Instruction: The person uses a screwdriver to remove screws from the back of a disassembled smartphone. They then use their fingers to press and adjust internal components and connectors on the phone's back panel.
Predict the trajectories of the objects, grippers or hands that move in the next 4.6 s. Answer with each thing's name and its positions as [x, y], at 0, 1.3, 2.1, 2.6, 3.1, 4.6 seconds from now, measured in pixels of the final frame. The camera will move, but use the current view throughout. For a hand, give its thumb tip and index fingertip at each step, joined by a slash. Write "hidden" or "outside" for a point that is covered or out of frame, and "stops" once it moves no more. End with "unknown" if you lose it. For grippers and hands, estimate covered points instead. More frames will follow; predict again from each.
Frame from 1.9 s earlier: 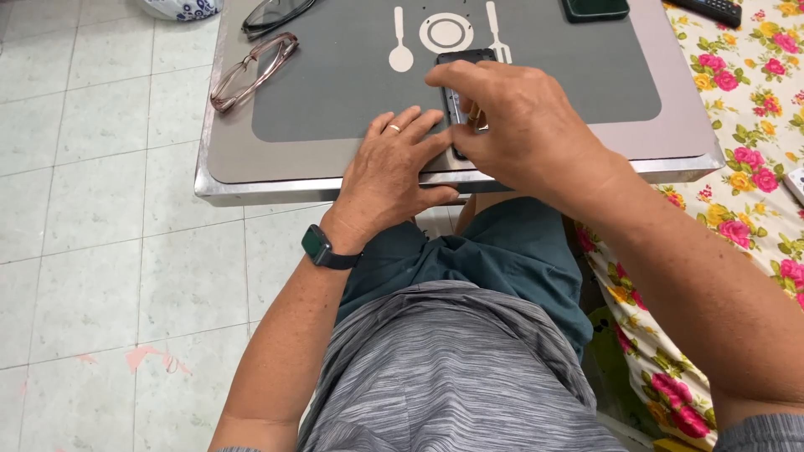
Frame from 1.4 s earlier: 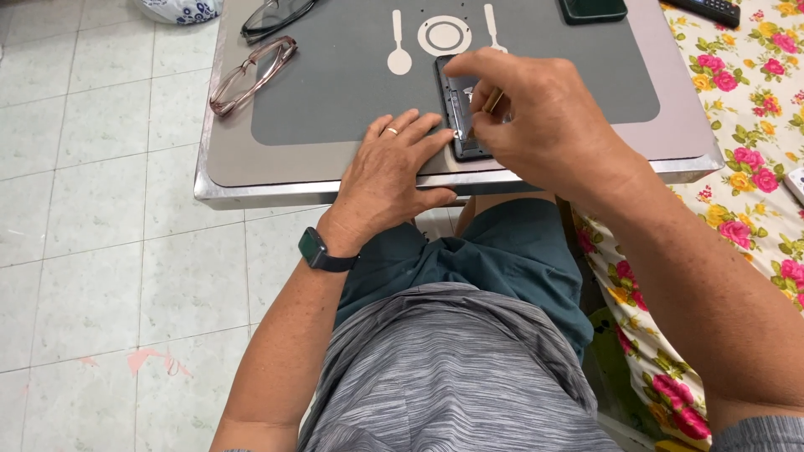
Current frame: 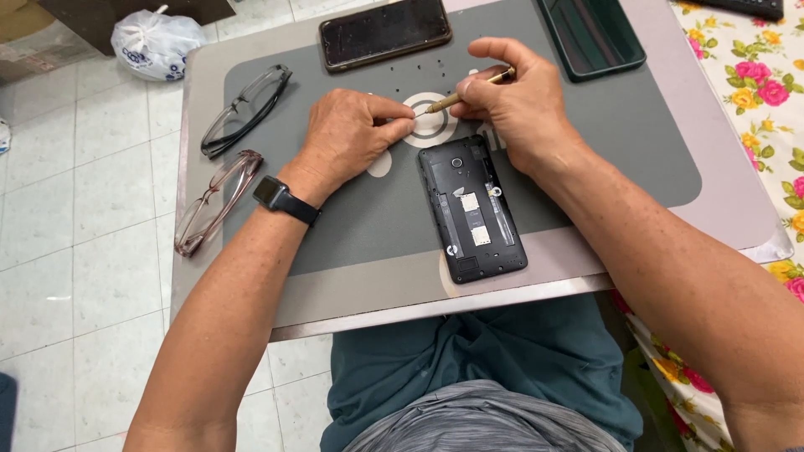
gold precision screwdriver: [467, 93] [644, 154] [554, 277] [535, 272] [489, 270] [498, 257]
left hand: [408, 122]/[414, 115] [388, 147]/[377, 144] [456, 319]/[452, 250] [455, 319]/[451, 251] [455, 322]/[454, 258] [450, 318]/[453, 259]
right hand: [457, 86]/[467, 49] [667, 156]/[683, 122] [542, 247]/[553, 224] [520, 247]/[521, 227] [490, 275]/[430, 243] [472, 255]/[454, 226]

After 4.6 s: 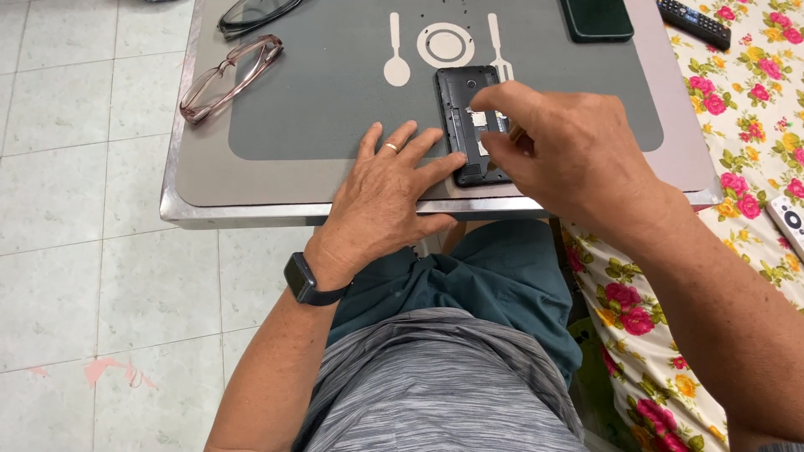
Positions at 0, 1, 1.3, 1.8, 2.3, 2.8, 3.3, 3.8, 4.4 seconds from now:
right hand: [489, 137]/[480, 104] [494, 126]/[481, 119] [488, 126]/[479, 112] [483, 128]/[479, 114] [502, 131]/[478, 118] [490, 133]/[481, 115] [490, 132]/[479, 114] [512, 136]/[477, 106] [492, 136]/[471, 105]

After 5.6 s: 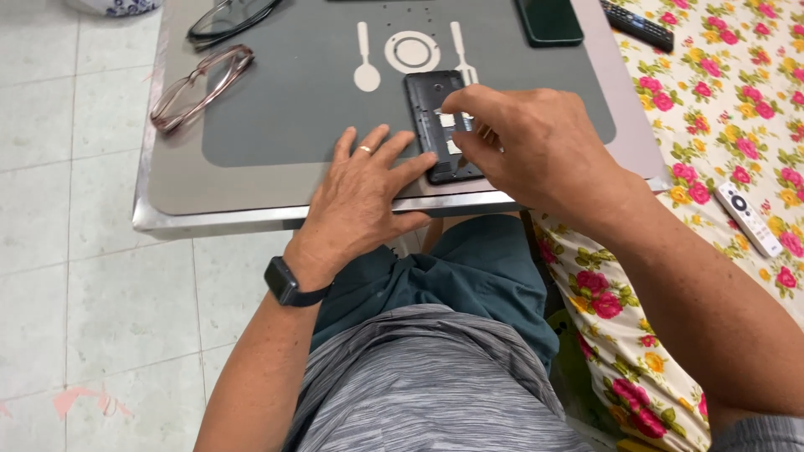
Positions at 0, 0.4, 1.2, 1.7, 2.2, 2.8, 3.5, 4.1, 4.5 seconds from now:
right hand: [459, 136]/[448, 107] [454, 132]/[452, 111] [449, 131]/[440, 109] [466, 134]/[440, 108] [456, 135]/[442, 100] [445, 133]/[445, 105] [457, 142]/[428, 95] [464, 142]/[424, 108] [460, 133]/[444, 107]

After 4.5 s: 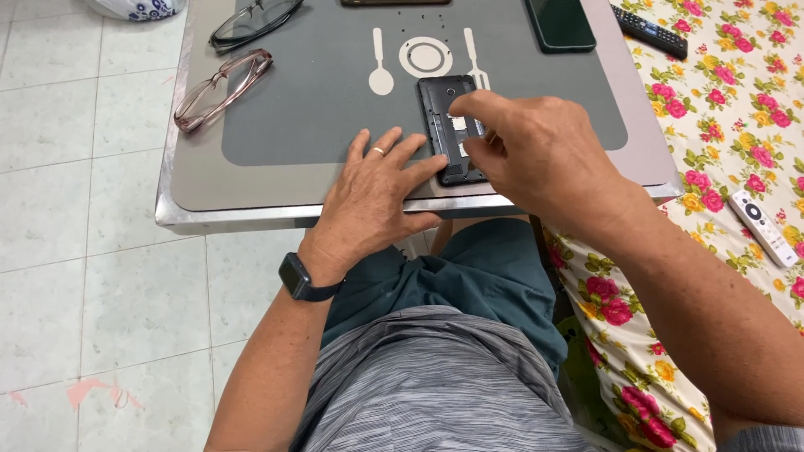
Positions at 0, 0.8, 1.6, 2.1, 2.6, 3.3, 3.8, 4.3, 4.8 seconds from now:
gold precision screwdriver: [489, 137] [489, 138] [488, 139] [507, 136] [526, 30] [475, 31] [481, 31] [578, 85] [556, 142]
tiny black screw: hidden hidden hidden hidden [464, 59] [425, 47] [427, 54] stops
left hand: [436, 221]/[445, 160] [434, 221]/[444, 161] [436, 222]/[443, 161] [433, 222]/[443, 160] [392, 140]/[395, 95] [422, 70]/[428, 58] [418, 60]/[410, 70] [404, 14]/[413, 12] [460, 219]/[462, 151]
right hand: [473, 138]/[457, 112] [461, 134]/[463, 112] [480, 141]/[452, 104] [496, 137]/[474, 96] [525, 19]/outside [473, 21]/outside [478, 23]/outside [585, 72]/[608, 41] [558, 122]/[582, 82]

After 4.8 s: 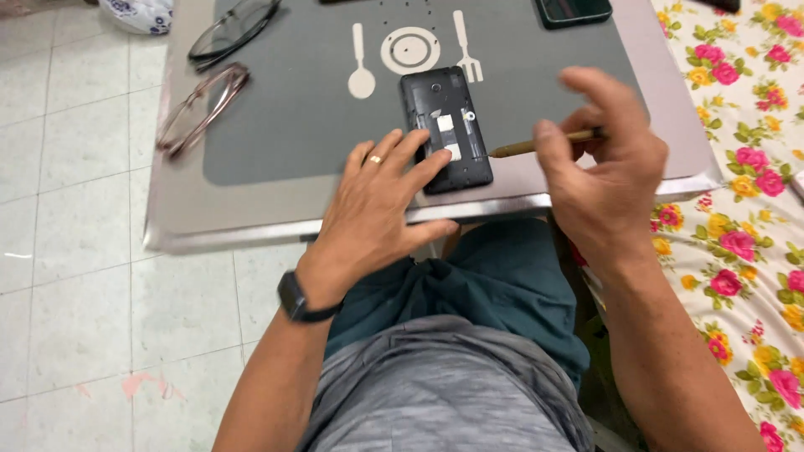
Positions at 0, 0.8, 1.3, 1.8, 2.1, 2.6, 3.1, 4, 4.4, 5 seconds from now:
gold precision screwdriver: [543, 143] [510, 158] [498, 153] [482, 144] [484, 144] [478, 147] [483, 143] [491, 148] [490, 142] [482, 153]
right hand: [545, 120]/[567, 73] [503, 134]/[488, 105] [483, 143]/[466, 116] [479, 151]/[436, 116] [455, 142]/[449, 113] [470, 158]/[432, 114] [452, 142]/[442, 106] [470, 146]/[446, 117] [461, 135]/[450, 102] [482, 160]/[435, 116]

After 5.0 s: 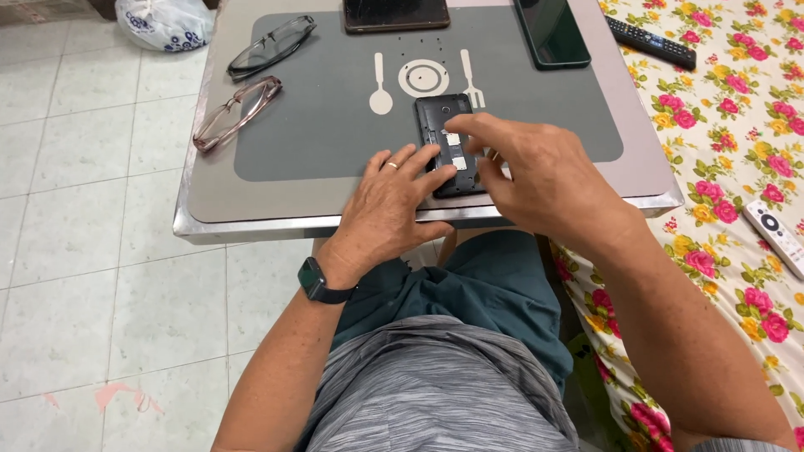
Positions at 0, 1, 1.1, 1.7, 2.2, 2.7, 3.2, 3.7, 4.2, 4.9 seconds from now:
right hand: [490, 163]/[452, 125] [483, 160]/[444, 126] [480, 154]/[453, 127] [486, 149]/[468, 117] [484, 149]/[469, 122] [483, 144]/[473, 111] [486, 167]/[451, 132] [471, 152]/[459, 123] [486, 151]/[466, 110] [470, 156]/[460, 111]

